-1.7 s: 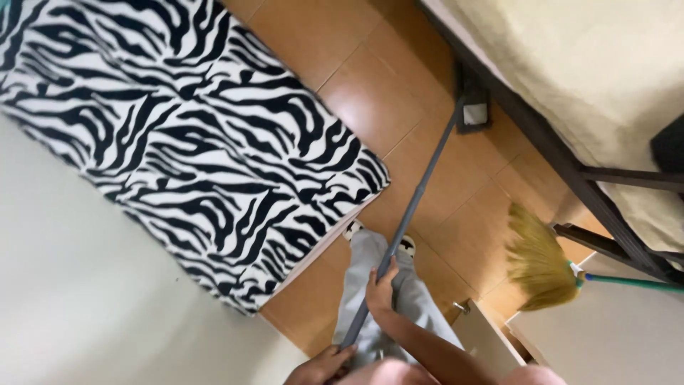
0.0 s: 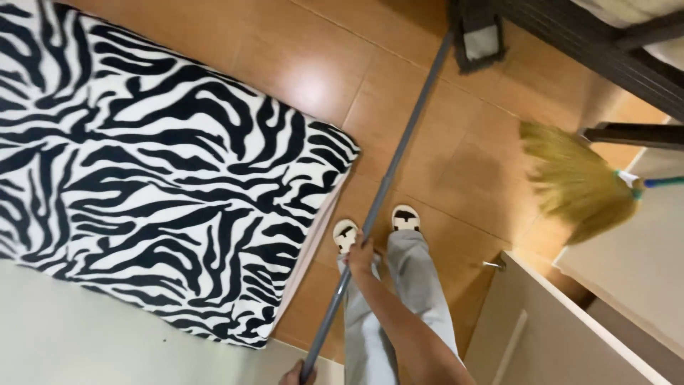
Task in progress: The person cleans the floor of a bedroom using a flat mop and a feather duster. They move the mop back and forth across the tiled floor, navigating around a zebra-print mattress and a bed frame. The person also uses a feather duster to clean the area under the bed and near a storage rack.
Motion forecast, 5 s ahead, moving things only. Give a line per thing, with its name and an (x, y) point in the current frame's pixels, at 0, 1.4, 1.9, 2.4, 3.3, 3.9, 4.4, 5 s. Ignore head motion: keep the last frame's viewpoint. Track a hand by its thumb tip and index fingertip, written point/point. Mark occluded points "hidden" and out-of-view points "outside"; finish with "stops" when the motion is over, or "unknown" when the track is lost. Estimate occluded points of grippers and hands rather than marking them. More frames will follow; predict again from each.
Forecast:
gray flat mop: (389, 180) (475, 184) (549, 155) (552, 154) (448, 179) (419, 139) (433, 42) (361, 166)
right hand: (360, 230)/(357, 238) (443, 200)/(456, 201) (491, 185)/(521, 184) (476, 197)/(500, 197) (355, 270)/(359, 275) (376, 231)/(385, 226) (428, 104)/(410, 105) (336, 274)/(344, 256)

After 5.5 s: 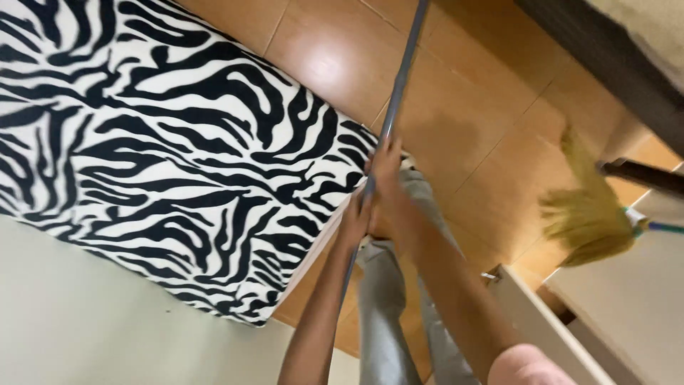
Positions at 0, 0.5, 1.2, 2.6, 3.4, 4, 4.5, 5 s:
gray flat mop: (401, 81) outside (337, 114) (318, 120) outside (298, 127) outside (176, 89)
left hand: (373, 204)/(376, 206) (399, 64)/(397, 70) (338, 260)/(348, 284) unknown
right hand: (390, 134)/(388, 135) (421, 15)/(418, 21) (330, 204)/(337, 188) (321, 163)/(325, 151) (269, 28)/(282, 27) (309, 219)/(329, 202) outside (261, 235)/(267, 189)

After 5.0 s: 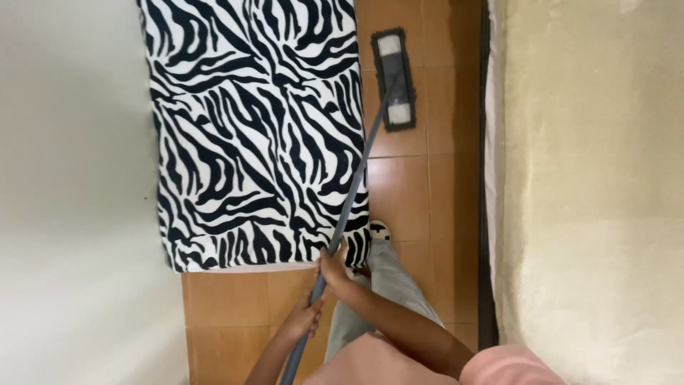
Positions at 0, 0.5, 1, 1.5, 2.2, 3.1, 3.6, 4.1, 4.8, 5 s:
gray flat mop: (360, 173) (350, 214) (371, 108) outside outside outside outside outside outside outside
left hand: (325, 295)/(322, 301) (308, 377)/(312, 351) (363, 245)/(368, 246) (421, 31)/(425, 35) (461, 18)/(449, 11) outside outside outside outside outside
right hand: (322, 249)/(341, 235) (328, 271)/(341, 258) (364, 153)/(367, 147) (423, 15)/(408, 11) (415, 15)/(418, 30) outside outside outside outside outside

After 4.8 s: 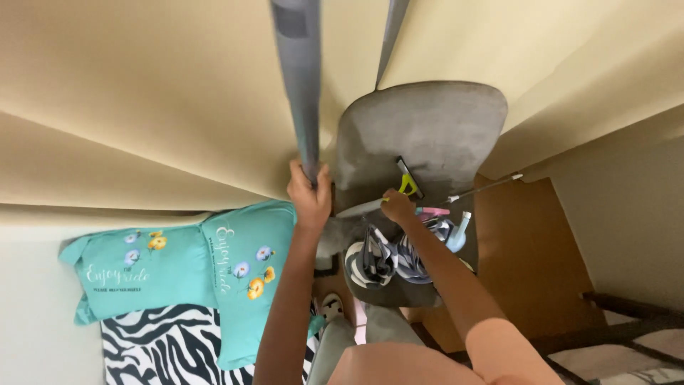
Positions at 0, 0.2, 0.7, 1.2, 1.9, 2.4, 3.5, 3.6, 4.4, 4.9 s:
gray flat mop: (310, 160) (311, 159) (289, 134) (263, 150) (180, 223) (168, 305) outside outside outside outside
gray feather duster: (353, 230) (353, 230) (352, 234) (364, 219) (316, 205) (229, 284) (251, 317) (238, 365) outside outside
left hand: (327, 167)/(316, 167) (324, 159)/(314, 157) (313, 140)/(306, 136) (283, 150)/(277, 147) (214, 205)/(177, 189) (221, 299)/(207, 257) outside outside outside outside
right hand: (385, 203)/(386, 198) (386, 216)/(387, 208) (383, 225)/(382, 220) (388, 218)/(387, 215) (346, 198)/(342, 186) (250, 251)/(232, 248) (270, 296)/(266, 285) (263, 341)/(258, 328) outside outside

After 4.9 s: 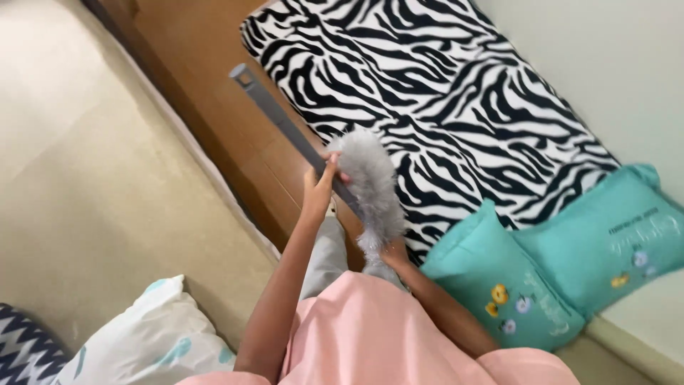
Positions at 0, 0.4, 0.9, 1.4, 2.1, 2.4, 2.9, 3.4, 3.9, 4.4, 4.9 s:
gray flat mop: (342, 190) (251, 111) (46, 42) (155, 88) (168, 110) (162, 82) outside outside outside outside outside
gray feather duster: (376, 209) (319, 148) (207, 78) (170, 43) (160, 68) (160, 40) outside outside outside outside outside
left hand: (335, 160)/(338, 156) (224, 64)/(228, 63) outside/(4, 20) (97, 100)/(130, 100) (146, 108)/(149, 103) (134, 78)/(133, 71) outside outside outside outside outside
right hand: (375, 243)/(378, 240) (315, 181)/(319, 165) (237, 124)/(240, 114) (186, 87)/(191, 83) (175, 100)/(184, 104) (175, 77)/(180, 89) outside outside outside outside outside

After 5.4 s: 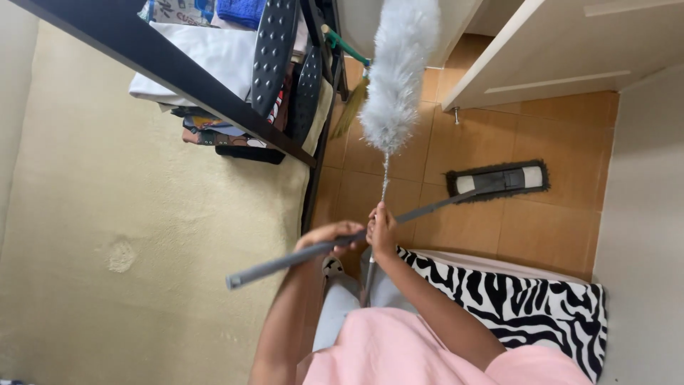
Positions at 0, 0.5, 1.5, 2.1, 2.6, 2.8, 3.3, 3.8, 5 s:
gray flat mop: (398, 219) (398, 209) (420, 118) (433, 25) (450, 6) (454, 7) (444, 42) (447, 132) (586, 186)
gray feather duster: (389, 120) (394, 110) (399, 110) (413, 77) (420, 76) (424, 72) stops
left hand: (355, 228)/(362, 231) (340, 227)/(352, 226) (408, 110)/(412, 123) (403, 7)/(425, 20) outside/(439, 3) outside/(436, 3) (419, 35)/(431, 37) (404, 109)/(407, 115) (555, 151)/(544, 149)
right hand: (383, 203)/(374, 217) (378, 162)/(371, 171) (417, 90)/(413, 89) (432, 48)/(425, 47) (447, 42)/(432, 49) (454, 39)/(440, 48) (458, 10)/(439, 14) (423, 115)/(418, 130) (567, 164)/(555, 164)

